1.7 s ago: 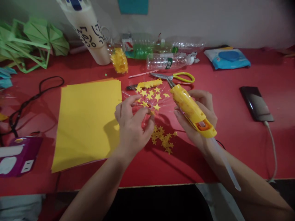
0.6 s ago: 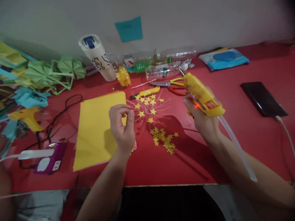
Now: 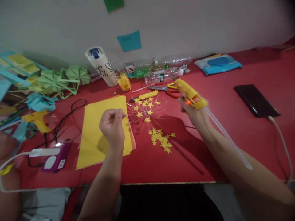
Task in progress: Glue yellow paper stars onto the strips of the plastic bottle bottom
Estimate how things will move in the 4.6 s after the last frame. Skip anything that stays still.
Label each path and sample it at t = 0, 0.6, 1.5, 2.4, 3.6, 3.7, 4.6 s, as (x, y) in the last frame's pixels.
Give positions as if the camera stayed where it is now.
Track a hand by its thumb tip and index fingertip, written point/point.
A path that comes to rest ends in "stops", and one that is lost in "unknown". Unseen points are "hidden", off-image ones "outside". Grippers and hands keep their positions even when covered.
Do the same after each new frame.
yellow hot glue gun: (191, 95) (178, 110) (178, 113) (183, 109) stops
clear plastic bottle bottom with strips and yellow stars: (144, 110) (144, 110) (144, 110) (145, 115) (143, 110) (142, 110) (135, 105)
left hand: (121, 109)/(119, 116) (120, 110)/(118, 108) (128, 110)/(125, 109) (138, 114)/(136, 112) (144, 120)/(137, 114) (144, 119)/(136, 112) (145, 115)/(137, 112)
right hand: (178, 98)/(181, 100) (185, 114)/(181, 113) (171, 107)/(170, 106) (159, 111)/(159, 110) (169, 101)/(166, 105) (167, 99)/(165, 103) (146, 114)/(146, 115)

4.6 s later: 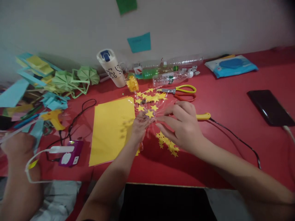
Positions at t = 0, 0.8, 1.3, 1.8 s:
left hand: (154, 118)/(145, 115) (154, 121)/(151, 119) unknown
right hand: (158, 121)/(157, 121) (162, 117)/(163, 127) (157, 122)/(158, 128) (161, 124)/(162, 132)

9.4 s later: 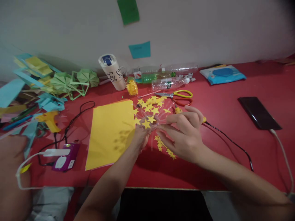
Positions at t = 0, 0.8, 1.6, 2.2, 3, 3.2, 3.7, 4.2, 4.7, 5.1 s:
clear plastic bottle bottom with strips and yellow stars: (148, 118) (148, 119) (150, 120) (152, 121) (153, 121) (153, 120) (153, 121) (153, 124) (152, 121) (151, 122)
left hand: (159, 125)/(150, 122) (154, 125)/(152, 117) (159, 128)/(153, 119) (161, 127)/(157, 120) (162, 127)/(159, 119) (161, 127)/(157, 120) (160, 129)/(157, 123) (163, 131)/(159, 128) (160, 127)/(156, 122) (159, 128)/(157, 122)
right hand: (160, 127)/(161, 132) (169, 120)/(166, 120) (164, 126)/(161, 130) (169, 118)/(167, 115) (167, 120)/(166, 121) (165, 122)/(163, 124) (174, 121)/(165, 118) (166, 130)/(162, 128) (165, 129)/(161, 130) (161, 131)/(158, 132)

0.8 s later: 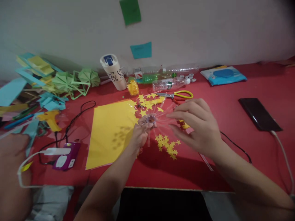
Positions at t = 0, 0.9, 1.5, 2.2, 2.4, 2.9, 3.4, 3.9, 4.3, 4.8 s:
clear plastic bottle bottom with strips and yellow stars: (148, 118) (151, 120) stops
left hand: (154, 124)/(152, 117) (159, 128)/(153, 119) (161, 127)/(158, 120) (163, 127)/(160, 119) (161, 127)/(158, 120) (161, 129)/(158, 123) (163, 131)/(159, 128) (160, 127)/(156, 122) stops
right hand: (170, 120)/(167, 120) (165, 126)/(162, 130) (170, 118)/(168, 115) (168, 120)/(167, 121) (166, 122)/(164, 124) (175, 121)/(166, 118) (167, 130)/(163, 127) (166, 129)/(162, 130) (162, 131)/(159, 131) (164, 133)/(156, 133)

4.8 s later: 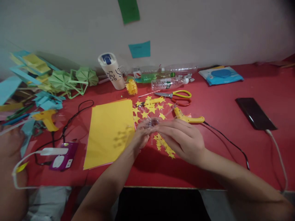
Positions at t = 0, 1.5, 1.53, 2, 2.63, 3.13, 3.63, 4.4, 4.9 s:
left hand: (159, 128)/(157, 123) (156, 127)/(153, 119) (156, 127)/(153, 119) (154, 124)/(151, 117) (155, 124)/(151, 117) (158, 130)/(154, 121) (157, 127)/(155, 119) unknown
right hand: (162, 132)/(154, 132) (175, 129)/(165, 130) (177, 128)/(166, 130) (167, 127)/(162, 128) (162, 123)/(160, 127) (162, 126)/(161, 130) (160, 129)/(159, 130) (161, 132)/(159, 130) (159, 128)/(156, 134)

